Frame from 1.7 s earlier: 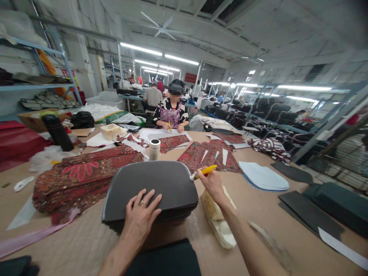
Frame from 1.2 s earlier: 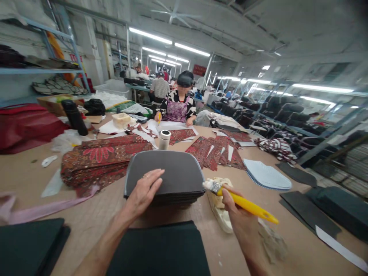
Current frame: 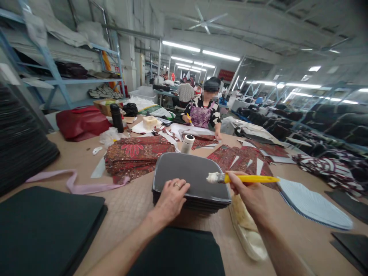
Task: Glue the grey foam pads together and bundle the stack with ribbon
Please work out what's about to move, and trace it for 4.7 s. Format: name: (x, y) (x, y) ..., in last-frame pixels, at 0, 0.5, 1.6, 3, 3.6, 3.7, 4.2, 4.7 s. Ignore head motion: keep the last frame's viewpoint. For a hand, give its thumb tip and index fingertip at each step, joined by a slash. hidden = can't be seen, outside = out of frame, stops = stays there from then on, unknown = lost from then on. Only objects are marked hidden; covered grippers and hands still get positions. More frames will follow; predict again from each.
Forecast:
yellow-handled glue brush: (240, 179) (165, 157) (251, 175) outside outside outside outside outside
grey foam pad: (191, 176) (191, 176) (191, 176) outside (267, 266) (264, 267) (187, 267) (193, 253)
left hand: (181, 198)/(189, 187) (182, 195)/(187, 187) (175, 187)/(181, 184) outside/(148, 268) outside outside outside/(135, 267) outside/(138, 270)
right hand: (230, 174)/(227, 176) (157, 159)/(159, 162) (233, 172)/(237, 163) outside outside outside unknown

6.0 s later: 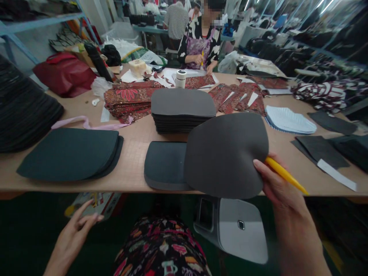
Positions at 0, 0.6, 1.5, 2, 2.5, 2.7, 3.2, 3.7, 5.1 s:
yellow-handled glue brush: (281, 171) (253, 165) (214, 161) (213, 161) (213, 162) (213, 162) (213, 161) (214, 162) (210, 165)
grey foam pad: (227, 154) (194, 155) (178, 160) (177, 160) (177, 160) (177, 160) (178, 160) (178, 160) (174, 161)
left hand: (100, 213)/(95, 201) (151, 165)/(146, 152) (152, 166)/(150, 159) stops
right hand: (254, 161)/(258, 151) (234, 160)/(237, 151) (206, 162)/(209, 154) (204, 162)/(208, 155) (204, 163)/(208, 155) (204, 163)/(208, 156) (206, 163)/(208, 155) (207, 163)/(208, 155) (206, 163)/(207, 159)

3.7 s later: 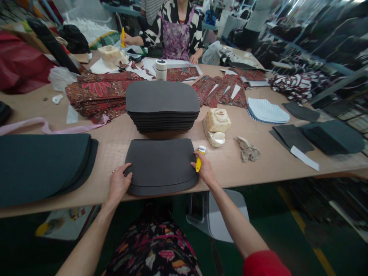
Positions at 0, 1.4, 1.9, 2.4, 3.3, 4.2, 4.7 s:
yellow-handled glue brush: (200, 160) (196, 164) (199, 163) (201, 160) (201, 159) (202, 152) (188, 158)
grey foam pad: (162, 163) (159, 159) (166, 149) (176, 150) (178, 150) (169, 150) (155, 163)
right hand: (193, 163)/(194, 154) (192, 162)/(192, 157) (196, 160)/(194, 156) (197, 161)/(196, 157) (198, 161)/(195, 156) (193, 152)/(194, 148) (180, 160)/(182, 157)

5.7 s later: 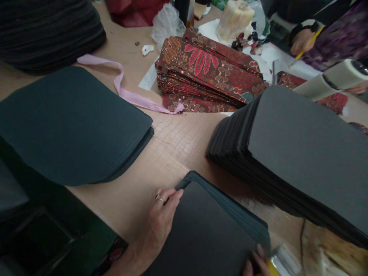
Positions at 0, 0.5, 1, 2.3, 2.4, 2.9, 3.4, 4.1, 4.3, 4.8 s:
yellow-handled glue brush: hidden hidden (271, 270) hidden hidden outside outside outside hidden hidden
grey foam pad: (204, 242) (204, 233) (207, 242) outside outside outside outside hidden hidden hidden
dark green pad: (72, 124) (72, 124) (72, 124) (79, 120) (78, 120) (78, 123) (107, 164) (190, 210) (200, 201) (200, 201)
left hand: (174, 201)/(183, 191) (174, 199)/(185, 189) (179, 200)/(188, 193) (66, 173)/(70, 173) (63, 172)/(55, 178) (21, 170)/(10, 182) outside outside outside (338, 211)/outside

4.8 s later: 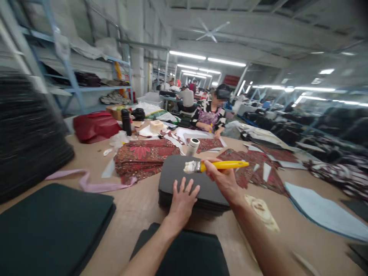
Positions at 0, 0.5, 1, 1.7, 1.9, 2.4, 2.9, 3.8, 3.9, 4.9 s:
yellow-handled glue brush: (216, 166) (317, 257) (294, 252) (298, 272) (263, 191) (168, 173) (167, 160) (189, 144) (197, 145) (237, 165)
left hand: (194, 198)/(198, 187) (197, 190)/(199, 182) (198, 193)/(200, 184) (195, 199)/(198, 188) (194, 200)/(197, 189) (193, 199)/(195, 188) (192, 193)/(192, 185) (195, 192)/(194, 184) (196, 194)/(195, 184) (189, 191)/(199, 184)
right hand: (209, 160)/(205, 161) (306, 243)/(308, 267) (285, 242)/(282, 254) (283, 254)/(279, 252) (242, 187)/(241, 184) (159, 174)/(160, 176) (160, 161)/(161, 163) (184, 145)/(185, 147) (191, 146)/(192, 147) (233, 162)/(230, 165)

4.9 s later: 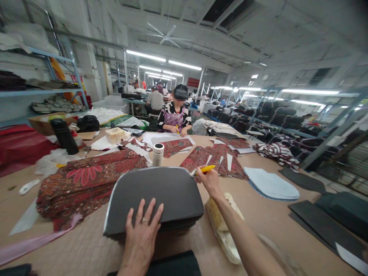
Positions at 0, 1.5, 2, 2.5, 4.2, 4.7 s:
yellow-handled glue brush: (203, 170) (185, 224) (235, 218) (248, 210) hidden hidden
grey foam pad: (155, 195) (155, 195) (155, 195) (155, 195) (339, 254) hidden
left hand: (151, 221)/(164, 206) (93, 227)/(116, 200) (128, 226)/(139, 201) (143, 229)/(155, 201) unknown
right hand: (198, 168)/(197, 171) (171, 224)/(173, 224) (218, 212)/(217, 214) (230, 204)/(229, 209) outside unknown

